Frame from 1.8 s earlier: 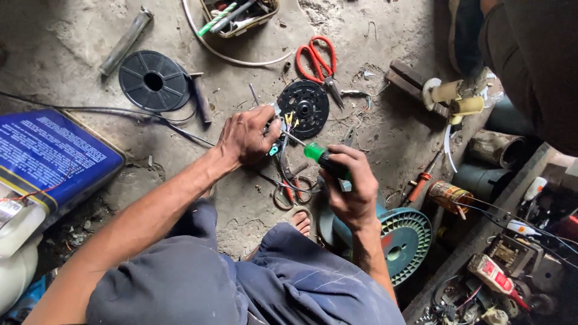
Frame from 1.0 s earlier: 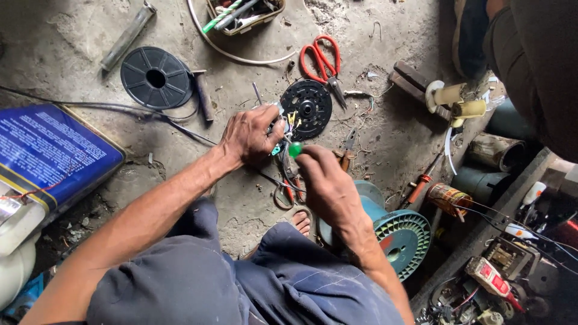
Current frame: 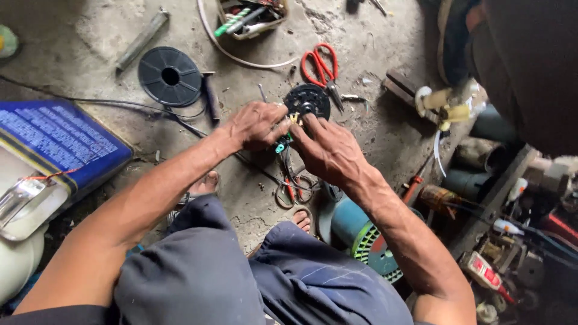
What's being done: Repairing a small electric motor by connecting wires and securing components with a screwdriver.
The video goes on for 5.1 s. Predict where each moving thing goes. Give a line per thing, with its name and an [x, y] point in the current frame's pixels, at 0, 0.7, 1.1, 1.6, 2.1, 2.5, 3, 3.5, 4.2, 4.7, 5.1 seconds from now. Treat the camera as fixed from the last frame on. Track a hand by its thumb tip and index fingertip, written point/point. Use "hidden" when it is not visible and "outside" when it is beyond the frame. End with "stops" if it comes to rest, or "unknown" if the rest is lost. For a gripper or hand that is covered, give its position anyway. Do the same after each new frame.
green and black screwdriver: [288, 138] [298, 136] [293, 138] [283, 131] [289, 125] [288, 128] [286, 127] [289, 135] [289, 130] [289, 133] [285, 136]
small electric motor with wires: [284, 131] [283, 129] [283, 129] [282, 125] [284, 125] [282, 127] [280, 125] [276, 131] [270, 125] stops
left hand: [287, 118]/[278, 121] [289, 120]/[276, 117] [290, 119]/[277, 117] [290, 117]/[277, 117] [292, 118]/[278, 119] [292, 116]/[278, 116] [290, 110]/[278, 115] [283, 136]/[284, 115] [281, 147]/[275, 109] stops
right hand: [302, 140]/[295, 128] [302, 145]/[301, 137] [296, 142]/[294, 134] [292, 146]/[283, 138] [295, 141]/[288, 134] [301, 140]/[291, 136] [297, 128]/[294, 117] [297, 137]/[295, 127] [300, 133]/[296, 122] [309, 135]/[291, 120] [294, 137]/[278, 122]

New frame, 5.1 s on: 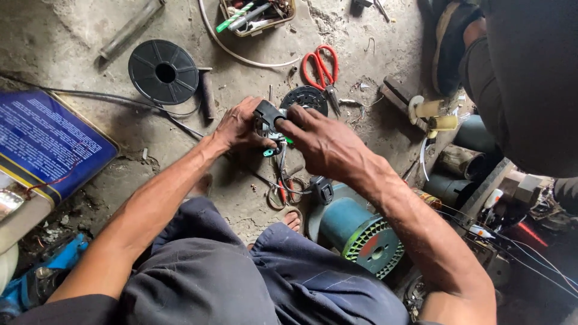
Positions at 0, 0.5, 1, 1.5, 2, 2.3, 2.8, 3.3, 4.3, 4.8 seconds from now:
green and black screwdriver: [289, 139] [292, 136] [306, 115] [331, 96] [295, 140] [296, 136] [295, 141] [297, 142] [304, 151] [312, 150]
small electric motor with wires: [270, 121] [272, 123] [284, 105] [286, 98] [278, 121] [277, 123] [277, 123] [276, 126] [283, 132] [287, 136]
left hand: [278, 147]/[276, 108] [272, 142]/[276, 108] [282, 134]/[282, 104] [280, 127]/[288, 96] [282, 146]/[277, 118] [279, 145]/[277, 114] [276, 146]/[278, 114] [274, 143]/[281, 112] [283, 147]/[286, 112] [285, 149]/[288, 117]
right hand: [297, 141]/[283, 125] [300, 141]/[299, 131] [306, 116]/[307, 92] [331, 93]/[342, 78] [299, 144]/[297, 128] [299, 145]/[307, 131] [300, 154]/[301, 135] [298, 155]/[306, 144] [316, 162]/[304, 148] [320, 168]/[303, 150]

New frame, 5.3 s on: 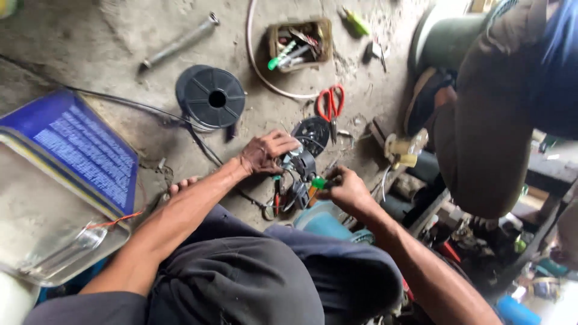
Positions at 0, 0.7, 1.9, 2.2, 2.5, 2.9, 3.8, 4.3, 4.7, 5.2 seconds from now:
green and black screwdriver: [322, 183] [321, 184] [326, 197] [321, 209] [315, 219] [314, 236] [350, 201] [349, 167] [343, 165] [329, 162]
small electric motor with wires: [299, 161] [300, 157] [290, 151] [272, 147] [275, 148] [275, 148] [275, 148] [278, 148] [282, 149] [277, 148]
left hand: [293, 171]/[299, 143] [295, 170]/[300, 142] [286, 170]/[292, 134] [256, 162]/[269, 131] [271, 179]/[275, 173] [305, 203]/[309, 197] [307, 183]/[318, 157] [289, 168]/[299, 150] [298, 172]/[299, 150] [287, 176]/[293, 154]
right hand: [321, 191]/[325, 180] [322, 191]/[324, 187] [322, 205]/[327, 192] [318, 219]/[323, 204] [310, 229]/[317, 213] [308, 247]/[313, 229] [346, 206]/[363, 199] [342, 174]/[359, 169] [334, 171]/[352, 165] [326, 169]/[339, 163]

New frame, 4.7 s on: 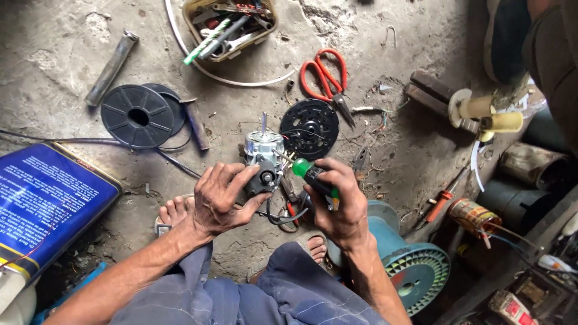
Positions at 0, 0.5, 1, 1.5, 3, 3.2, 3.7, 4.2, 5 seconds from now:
green and black screwdriver: [311, 175] [283, 177] [313, 118] [295, 123] [312, 235] [298, 236] [288, 231] [297, 232] [281, 226]
small electric motor with wires: [264, 162] [262, 161] [265, 156] [262, 163] [267, 150] stops
left hand: [267, 190]/[259, 166] [263, 195]/[255, 170] [256, 175]/[249, 136] [255, 173]/[243, 132] [236, 192]/[240, 182] [241, 185]/[243, 179] [243, 184]/[248, 181] [253, 184]/[254, 179] [262, 195]/[271, 179]
right hand: [305, 184]/[320, 175] [282, 186]/[296, 176] [290, 131]/[304, 110] [284, 129]/[298, 103] [307, 244]/[313, 220] [297, 247]/[301, 229] [290, 240]/[292, 226] [292, 243]/[311, 230] [287, 237]/[286, 235]

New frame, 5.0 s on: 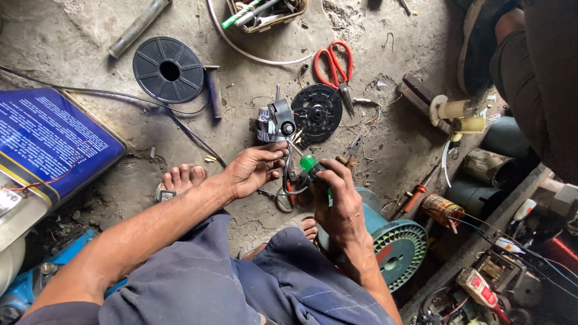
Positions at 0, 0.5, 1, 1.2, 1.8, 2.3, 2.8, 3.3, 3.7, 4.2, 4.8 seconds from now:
green and black screwdriver: [312, 168] [301, 155] [300, 163] [311, 166] [309, 176] [312, 181] [306, 190] [307, 191] [307, 199] [310, 201] [315, 203]
small electric motor with wires: [275, 123] [284, 124] [289, 133] [285, 137] [271, 157] [272, 166] [272, 170] [272, 175] [271, 181] stops
left hand: [280, 154]/[286, 143] [286, 145]/[284, 101] [284, 145]/[276, 99] [280, 146]/[269, 121] [279, 158]/[272, 121] [285, 167]/[272, 125] [286, 172]/[269, 132] [285, 176]/[268, 136] [284, 182]/[268, 144] stops
right hand: [314, 181]/[319, 173] [305, 167]/[305, 155] [305, 177]/[304, 162] [317, 186]/[315, 164] [317, 200]/[310, 176] [310, 206]/[316, 179] [304, 207]/[309, 184] [302, 206]/[312, 183] [301, 211]/[312, 192] [306, 214]/[316, 197] [312, 217]/[320, 197]

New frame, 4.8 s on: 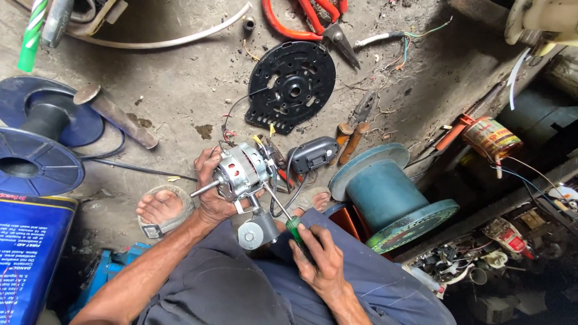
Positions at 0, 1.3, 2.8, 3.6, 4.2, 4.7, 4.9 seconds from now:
left hand: [260, 191]/[222, 155] [263, 192]/[224, 157] [269, 187]/[229, 152] [268, 184]/[231, 149] [269, 179]/[231, 145] [267, 179]/[227, 143] [266, 180]/[227, 142]
right hand: [292, 245]/[300, 225] [298, 244]/[307, 219] [300, 252]/[297, 223] [300, 240]/[305, 218] [296, 239]/[300, 213] [290, 242]/[287, 221] [308, 223]/[305, 206]

